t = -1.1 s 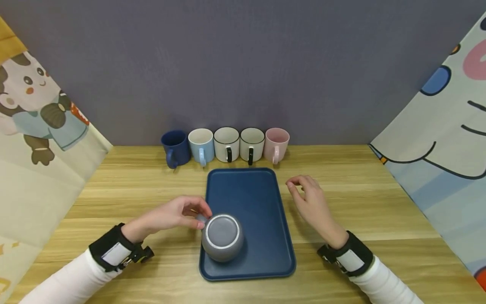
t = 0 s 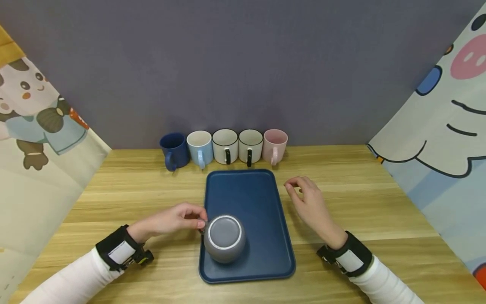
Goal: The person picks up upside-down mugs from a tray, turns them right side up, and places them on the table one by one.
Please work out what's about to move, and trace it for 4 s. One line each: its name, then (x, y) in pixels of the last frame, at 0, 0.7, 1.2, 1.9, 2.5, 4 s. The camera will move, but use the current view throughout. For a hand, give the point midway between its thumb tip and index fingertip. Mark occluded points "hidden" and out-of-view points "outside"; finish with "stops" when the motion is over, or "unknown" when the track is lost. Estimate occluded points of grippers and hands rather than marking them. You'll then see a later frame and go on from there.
gray mug with white interior: (225, 239) (227, 232) (232, 221) (239, 197) (244, 179) (258, 155)
left hand: (205, 229) (208, 225) (209, 216) (214, 198) (218, 184) (236, 168)

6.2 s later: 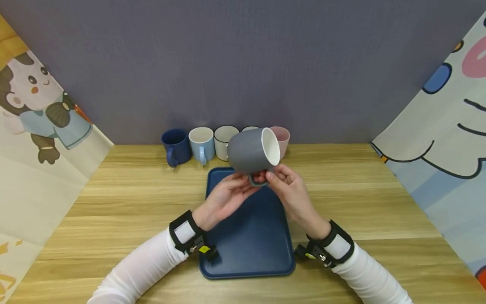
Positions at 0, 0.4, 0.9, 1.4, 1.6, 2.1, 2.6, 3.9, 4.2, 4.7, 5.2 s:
gray mug with white interior: (254, 151) (255, 151) (262, 149) (278, 143) (287, 141) (304, 141) (309, 142) (305, 144) (303, 144) stops
left hand: (253, 174) (255, 175) (254, 176) (228, 164) (217, 165) (204, 167) (197, 170) (193, 172) stops
right hand: (268, 172) (271, 170) (278, 167) (294, 161) (302, 159) (315, 156) (318, 155) (312, 149) (310, 149) (308, 149) (306, 150)

